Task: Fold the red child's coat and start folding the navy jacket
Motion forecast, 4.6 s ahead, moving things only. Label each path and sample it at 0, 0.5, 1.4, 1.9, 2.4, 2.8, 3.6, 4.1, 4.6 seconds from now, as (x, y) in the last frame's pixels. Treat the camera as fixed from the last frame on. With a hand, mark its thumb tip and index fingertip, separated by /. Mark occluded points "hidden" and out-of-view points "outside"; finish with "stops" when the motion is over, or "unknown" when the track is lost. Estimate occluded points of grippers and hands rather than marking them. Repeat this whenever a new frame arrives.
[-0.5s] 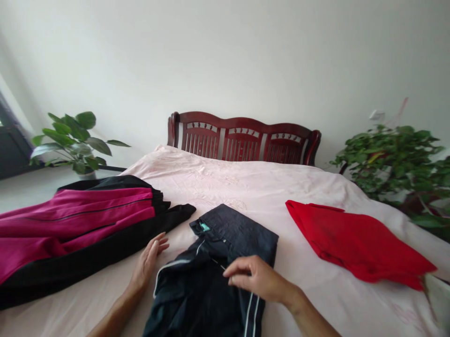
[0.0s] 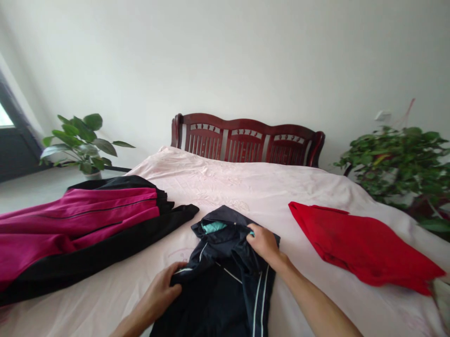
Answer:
navy jacket with teal panels and white stripes: (219, 279) (201, 278) (198, 260) (190, 256) (166, 258) (149, 251) (141, 226) (41, 236) (6, 247)
left hand: (175, 290)/(189, 264) (133, 251)/(131, 243) (118, 235)/(125, 233) (133, 248)/(138, 242) unknown
right hand: (251, 234)/(246, 229) (301, 222)/(300, 222) (260, 205)/(253, 202) (254, 249)/(250, 247) (276, 274)/(274, 258) (269, 250)/(266, 243) (276, 253)/(272, 250) stops

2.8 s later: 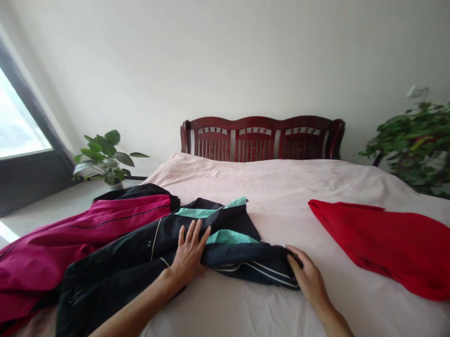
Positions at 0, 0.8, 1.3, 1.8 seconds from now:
navy jacket with teal panels and white stripes: (165, 257) (155, 233) (73, 245) (47, 256)
left hand: (202, 264)/(211, 230) (164, 197)/(169, 189) (87, 216)/(96, 202) (134, 244)/(144, 228)
right hand: (289, 254)/(286, 246) (298, 257)/(293, 253) stops

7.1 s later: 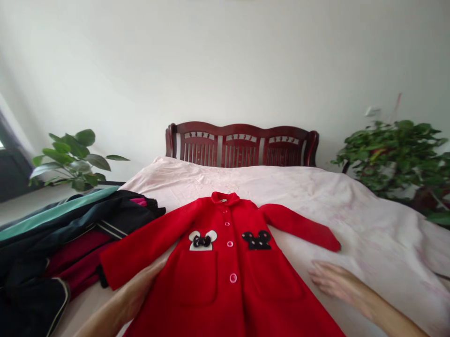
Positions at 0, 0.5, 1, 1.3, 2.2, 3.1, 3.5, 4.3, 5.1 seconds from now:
red child's coat: (231, 262) (229, 253) (236, 257) (241, 265) (241, 265) (240, 258) (241, 262) stops
right hand: (312, 268)/(305, 267) (292, 199)/(291, 198) (302, 219)/(300, 217) (300, 264)/(293, 254) outside (253, 309)/(249, 282) (254, 308)/(250, 283) (259, 307)/(250, 284) (222, 242)/(224, 229)

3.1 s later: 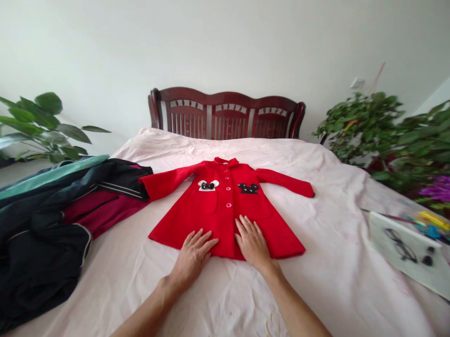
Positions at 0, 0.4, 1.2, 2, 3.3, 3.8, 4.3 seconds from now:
left hand: (207, 252)/(218, 240) (216, 249)/(224, 245) (230, 253)/(238, 240) (234, 256)/(234, 246) (195, 217)/(196, 206) (178, 182)/(184, 180) (191, 154)/(192, 156)
right hand: (238, 234)/(235, 220) (238, 234)/(236, 221) (241, 234)/(236, 222) (214, 197)/(215, 188) (256, 158)/(257, 152) (234, 181)/(229, 175) (236, 179)/(232, 172)

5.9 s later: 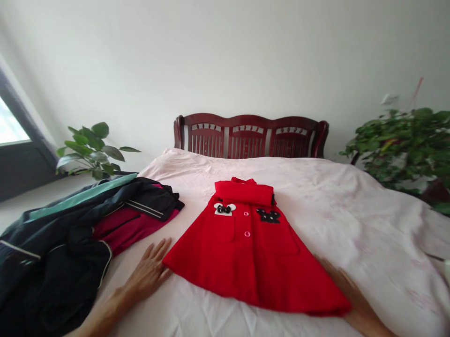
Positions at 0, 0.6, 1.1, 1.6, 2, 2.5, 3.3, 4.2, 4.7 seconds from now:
red child's coat: (247, 243) (243, 237) (250, 234) (250, 269) (245, 233) (245, 232) (244, 234) (246, 233) (246, 229)
left hand: (170, 268)/(177, 248) (202, 269)/(227, 244) (223, 227)/(230, 225) (213, 295)/(221, 296) (222, 207)/(221, 211) (221, 209)/(216, 212) (197, 233)/(210, 224) (227, 274)/(230, 251) (231, 256)/(235, 256)
right hand: (323, 285)/(310, 264) (280, 261)/(257, 244) (276, 233)/(265, 227) unknown

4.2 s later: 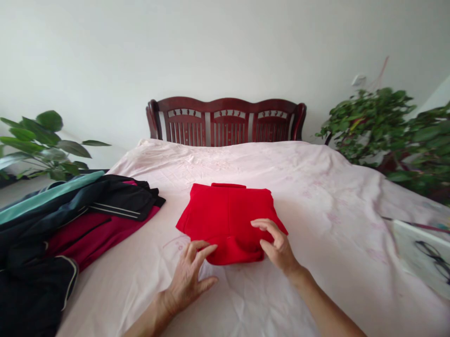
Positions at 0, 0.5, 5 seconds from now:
red child's coat: (231, 222) (231, 218) (333, 197)
left hand: (214, 266)/(215, 243) (216, 248)/(220, 246) unknown
right hand: (261, 239)/(250, 223) (242, 248)/(231, 236) (314, 206)/(317, 199)

